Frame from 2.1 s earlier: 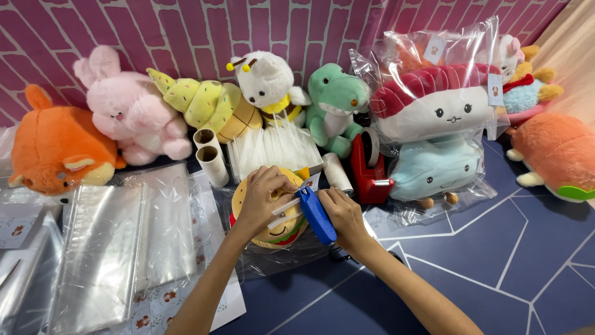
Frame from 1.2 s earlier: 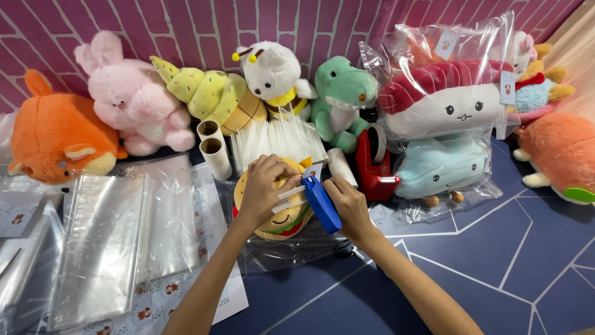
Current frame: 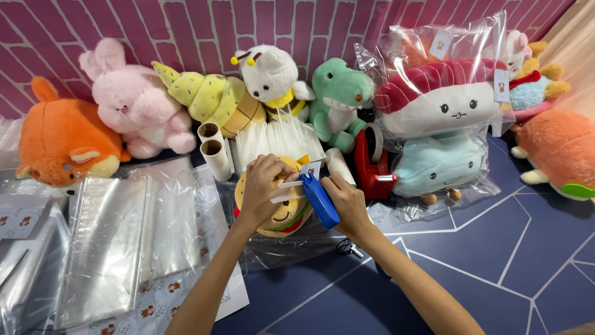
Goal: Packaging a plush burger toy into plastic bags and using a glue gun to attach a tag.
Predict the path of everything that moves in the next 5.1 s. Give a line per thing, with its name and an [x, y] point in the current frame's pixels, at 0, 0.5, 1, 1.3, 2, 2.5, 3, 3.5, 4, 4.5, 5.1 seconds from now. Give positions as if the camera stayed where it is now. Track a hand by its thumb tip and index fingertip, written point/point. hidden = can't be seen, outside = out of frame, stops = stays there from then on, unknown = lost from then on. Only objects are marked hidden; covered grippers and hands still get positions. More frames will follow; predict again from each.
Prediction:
blue tagging gun: [320, 200] [323, 204] [324, 205] [331, 213] [341, 215] [364, 222] [405, 206] [461, 228] [458, 233] [463, 254] [463, 254]
small paper tag: [311, 170] [314, 173] [316, 174] [318, 181] [320, 182] [308, 186] [316, 189] [329, 200] [326, 202] [325, 204] [322, 190]
left hand: [298, 176]/[295, 177] [298, 176]/[294, 177] [299, 176]/[295, 177] [299, 174]/[295, 176] [300, 177]/[297, 174] [290, 170]/[288, 169] [300, 174]/[302, 167] [273, 190]/[270, 168] [276, 212]/[254, 173] [272, 230]/[249, 177] [259, 207]/[249, 177]
right hand: [317, 203]/[319, 188] [325, 208]/[323, 192] [327, 213]/[326, 196] [330, 217]/[331, 202] [335, 213]/[335, 201] [351, 214]/[354, 210] [374, 206]/[373, 203] [431, 218]/[439, 204] [440, 220]/[465, 211] [374, 206]/[372, 187] [311, 205]/[312, 166]

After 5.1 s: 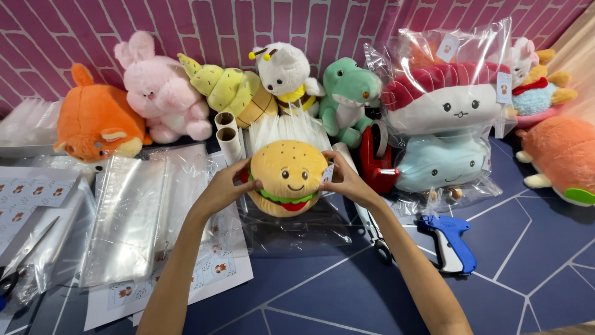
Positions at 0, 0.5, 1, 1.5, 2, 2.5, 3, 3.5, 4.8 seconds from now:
plush burger toy: [287, 178] [290, 171] [311, 188] [349, 170] [378, 150] [378, 158] [346, 168] [324, 184] [306, 189]
clear plastic bag: [294, 233] [294, 233] [294, 233] [298, 218] [291, 216] [293, 222] [283, 231] [274, 230] [268, 238]
small paper tag: [327, 175] [339, 174] [356, 201] [377, 202] [399, 189] [400, 197] [377, 198] [355, 210] [341, 206]
left hand: [268, 184]/[260, 159] [276, 180]/[260, 149] [283, 190]/[281, 160] [283, 223]/[273, 199] [293, 183]/[307, 178] [314, 176]/[309, 173] [301, 165]/[292, 164] [304, 163]/[296, 158] [303, 167]/[293, 171]
right hand: [316, 189]/[320, 153] [346, 148]/[323, 150] [337, 153]/[328, 177] [389, 155]/[371, 171] [427, 147]/[401, 160] [430, 149]/[401, 157] [386, 148]/[367, 170] [353, 163]/[343, 180] [360, 187]/[359, 196]

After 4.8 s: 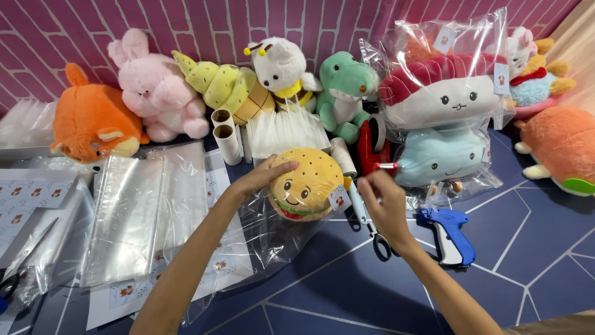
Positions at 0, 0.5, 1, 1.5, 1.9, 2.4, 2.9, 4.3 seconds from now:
plush burger toy: [305, 183] [305, 182] [304, 169] [301, 166] [300, 174] [298, 173] [299, 174] [292, 161]
clear plastic bag: [268, 233] [270, 235] [290, 251] [301, 255] [319, 260] [309, 259] [314, 259] [297, 243]
small paper tag: [339, 199] [340, 191] [345, 160] [342, 162] [338, 159] [337, 163] [339, 164] [334, 144]
left hand: [301, 162]/[291, 166] [299, 157]/[289, 165] [265, 169]/[277, 168] [259, 166]/[270, 165] [282, 205]/[275, 201] [274, 201]/[267, 200] [269, 206]/[279, 209] [259, 175]/[259, 175]
right hand: [359, 180]/[357, 190] [326, 214]/[328, 214] [343, 176]/[344, 180] [336, 162]/[334, 164] [333, 164]/[334, 167] [338, 167]/[336, 170] [340, 168]/[334, 170] [332, 151]/[325, 156]

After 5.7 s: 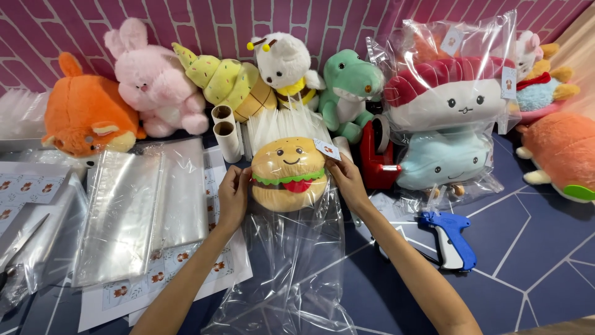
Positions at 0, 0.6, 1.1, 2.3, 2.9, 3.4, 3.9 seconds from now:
plush burger toy: [288, 174] [289, 183] [297, 192] [291, 195] stops
small paper tag: [327, 149] [326, 159] [330, 160] [322, 167] [321, 171] [320, 172] [323, 185]
left hand: [245, 167]/[248, 183] [257, 173]/[260, 162] [297, 175]/[292, 174] [314, 166]/[309, 169] [314, 171]/[314, 169] [328, 176]/[322, 169] [324, 168]/[318, 172]
right hand: [328, 160]/[321, 155] [322, 171]/[326, 155] [328, 158]/[323, 152] [325, 174]/[323, 166] [321, 177]/[324, 177] [327, 175]/[328, 175] [321, 170]/[324, 171]

